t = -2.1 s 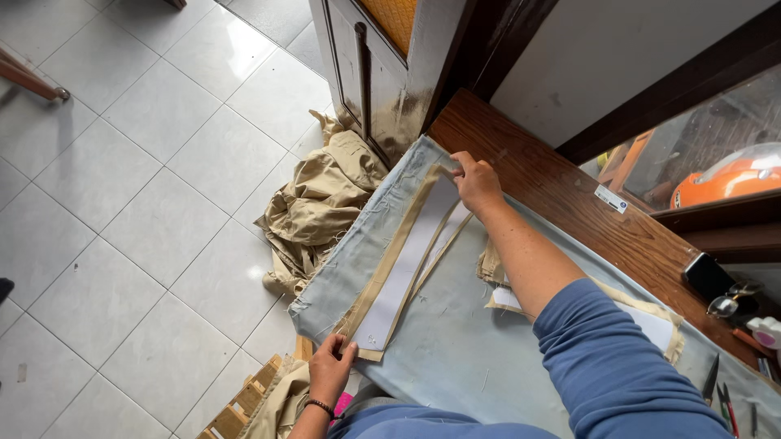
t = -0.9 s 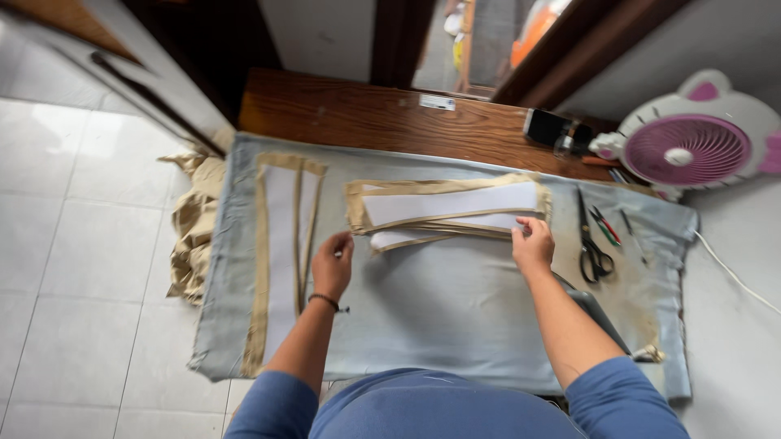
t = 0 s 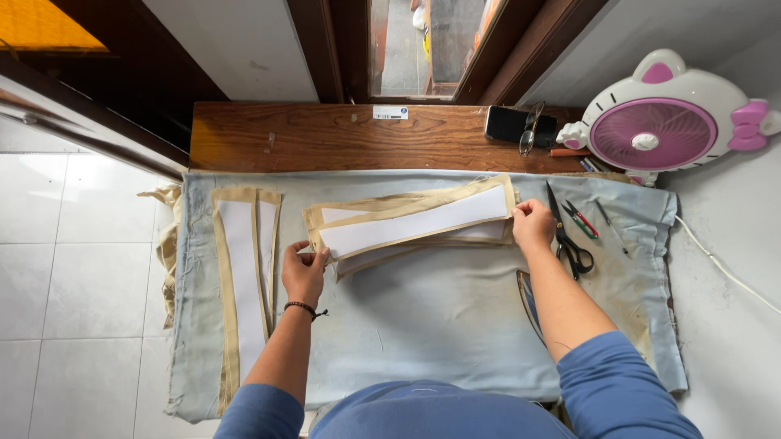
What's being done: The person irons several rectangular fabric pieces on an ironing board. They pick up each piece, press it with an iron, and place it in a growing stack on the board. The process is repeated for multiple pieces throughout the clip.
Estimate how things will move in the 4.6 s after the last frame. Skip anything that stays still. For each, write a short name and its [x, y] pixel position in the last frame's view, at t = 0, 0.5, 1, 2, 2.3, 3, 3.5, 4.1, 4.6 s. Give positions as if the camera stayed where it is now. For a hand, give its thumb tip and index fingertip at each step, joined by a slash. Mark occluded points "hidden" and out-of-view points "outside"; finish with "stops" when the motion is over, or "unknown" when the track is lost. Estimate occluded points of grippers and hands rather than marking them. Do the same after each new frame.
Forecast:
grey electric iron: [532, 307] [532, 307] [560, 354] [392, 375] [335, 376] [299, 390] [306, 388] [359, 390] [453, 376]
beige fabric strip with white interfacing: [417, 221] [408, 324] [408, 334] stops
left hand: [325, 250]/[307, 246] [314, 347]/[298, 338] [327, 359]/[297, 347] [318, 360]/[305, 357] [313, 369]/[304, 365] [273, 385]/[262, 379] [269, 388]/[260, 383] [323, 388]/[318, 370] [336, 389]/[321, 371]
right hand: [515, 211]/[518, 209] [509, 326]/[509, 313] [552, 313]/[568, 300] [391, 363]/[396, 344] [339, 365]/[343, 346] [320, 374]/[322, 355] [319, 373]/[328, 352] [362, 369]/[375, 350] [443, 350]/[457, 333]

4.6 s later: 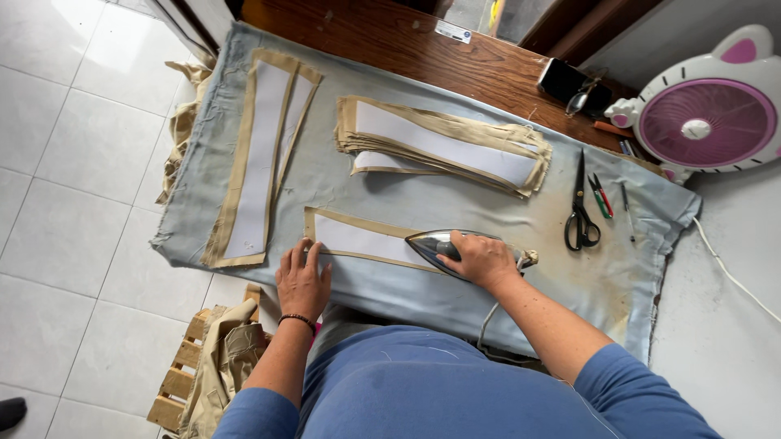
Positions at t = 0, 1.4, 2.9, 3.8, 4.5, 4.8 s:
grey electric iron: [459, 254] [433, 256] [414, 240] [492, 266] [548, 270] [548, 270]
beige fabric strip with white interfacing: [409, 246] [409, 246] [409, 246] [412, 250] [420, 250] [372, 243]
left hand: [328, 268]/[318, 247] [321, 268]/[315, 249] [339, 258]/[343, 229] [330, 223]/[304, 206] [340, 236]/[354, 227] [284, 237]/[296, 225]
right hand: [442, 258]/[461, 247] [414, 264]/[430, 251] [394, 238]/[414, 231] [479, 273]/[499, 261] [520, 258]/[522, 235] [455, 251]/[450, 240]

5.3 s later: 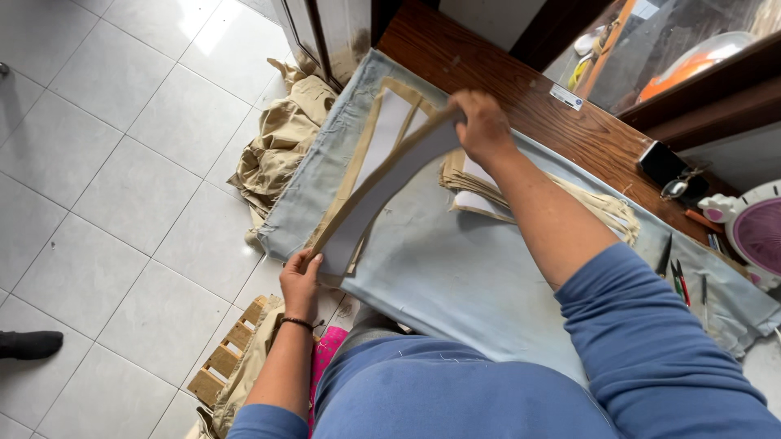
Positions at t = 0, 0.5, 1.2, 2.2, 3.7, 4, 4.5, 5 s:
grey electric iron: [620, 345] [620, 345] [620, 345] [620, 345] [497, 292] [458, 273] [432, 263] [427, 264]
beige fabric strip with white interfacing: [549, 202] [549, 202] [540, 204] [487, 282] [480, 287] stops
left hand: [319, 256]/[315, 250] [312, 251]/[292, 234] [411, 238]/[419, 236] [399, 255]/[395, 256] [392, 267]/[385, 263] [385, 269]/[384, 266] [364, 287]/[360, 277] [302, 330]/[290, 317]
right hand: [459, 125]/[453, 107] [485, 190]/[503, 164] [543, 227]/[541, 206] [535, 328]/[554, 308] [482, 299]/[498, 292] [440, 281]/[457, 272] [413, 271]/[428, 260] [406, 266]/[425, 256]

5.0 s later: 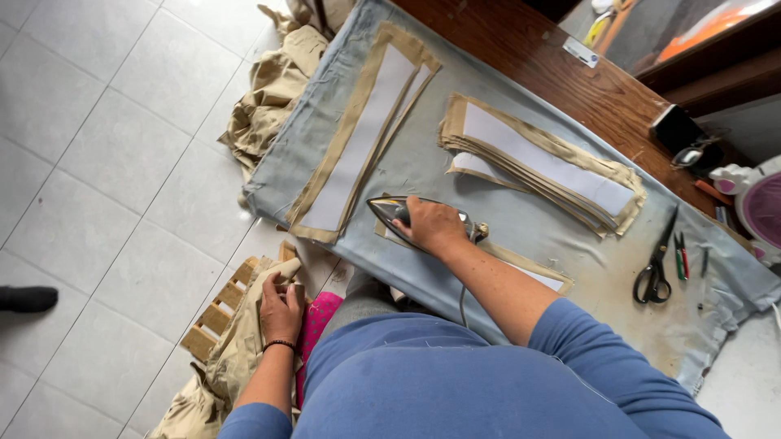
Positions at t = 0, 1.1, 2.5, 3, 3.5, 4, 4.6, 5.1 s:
grey electric iron: [420, 222] [489, 256] [483, 257] [428, 230] [418, 216] [469, 243] [551, 288] [593, 306]
left hand: [290, 286]/[278, 273] [417, 264]/[414, 228] [378, 274]/[371, 252] [338, 273]/[335, 258] [337, 256]/[345, 243] [375, 230]/[375, 216] [401, 223]/[387, 213] [420, 224]/[405, 218]
right hand: [397, 223]/[418, 214] [476, 247]/[497, 248] [467, 266]/[487, 254] [407, 237]/[426, 226] [397, 222]/[414, 209] [453, 245]/[476, 241] [542, 284]/[570, 285] [594, 292]/[619, 301]

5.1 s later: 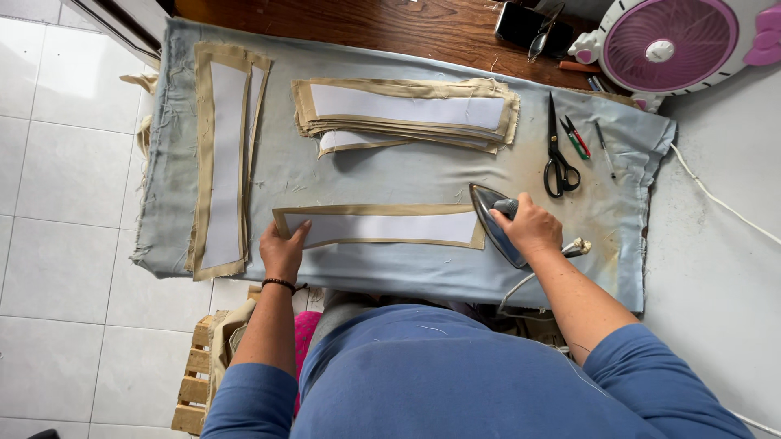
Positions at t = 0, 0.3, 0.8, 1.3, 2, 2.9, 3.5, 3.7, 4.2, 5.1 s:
beige fabric strip with white interfacing: [381, 227] [383, 223] [341, 222] [253, 204] [215, 170] [228, 165] stops
beige fabric strip with white interfacing: [405, 106] [405, 106] [405, 106] [405, 106] [405, 106] [405, 106] [410, 112] [410, 108] [393, 130] [379, 226]
left hand: [308, 224]/[294, 224] [297, 222]/[295, 218] [256, 219]/[256, 213] [191, 265]/[183, 266] [210, 269]/[209, 272] [220, 195]/[222, 194] [326, 109]/[304, 102] [319, 105]/[308, 107] [286, 130]/[282, 130] [272, 228]/[264, 226]
right hand: [493, 213]/[520, 211] [509, 207]/[515, 185] [421, 218]/[414, 195] [319, 135]/[309, 131] [207, 42]/[193, 56] [480, 122]/[477, 111] [490, 125]/[511, 121] [491, 119]/[512, 119] [499, 133]/[503, 134] [480, 235]/[482, 237]

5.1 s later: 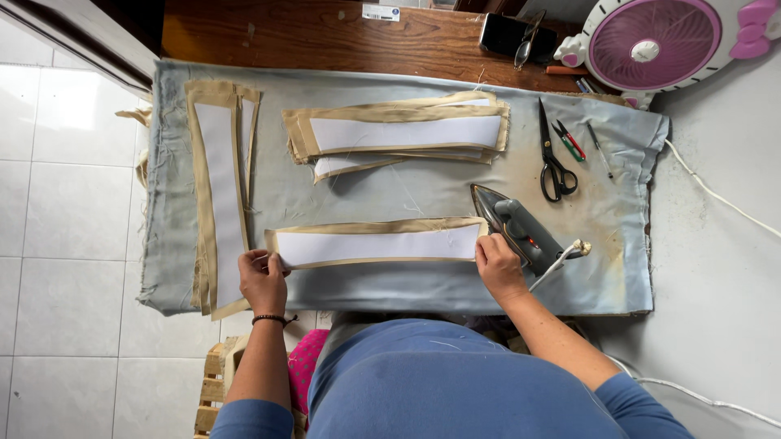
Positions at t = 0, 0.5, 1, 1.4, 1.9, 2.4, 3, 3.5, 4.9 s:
grey electric iron: [516, 229] [511, 225] [466, 251] [425, 247] [344, 248] [316, 246] [318, 255] [356, 256] [480, 249]
left hand: [271, 256]/[263, 256] [293, 262]/[270, 257] [292, 263]/[273, 260] [284, 264]/[273, 265] [272, 275]/[266, 268] [254, 283]/[242, 270] [226, 292]/[205, 279] [272, 287]/[276, 275] [315, 289]/[301, 264]
right hand: [479, 246]/[481, 248] [507, 222]/[526, 216] [450, 268]/[471, 252] [404, 264]/[422, 248] [312, 267]/[326, 250] [273, 260]/[290, 244] [284, 277]/[293, 258] [323, 279]/[340, 260] [466, 270]/[483, 252]

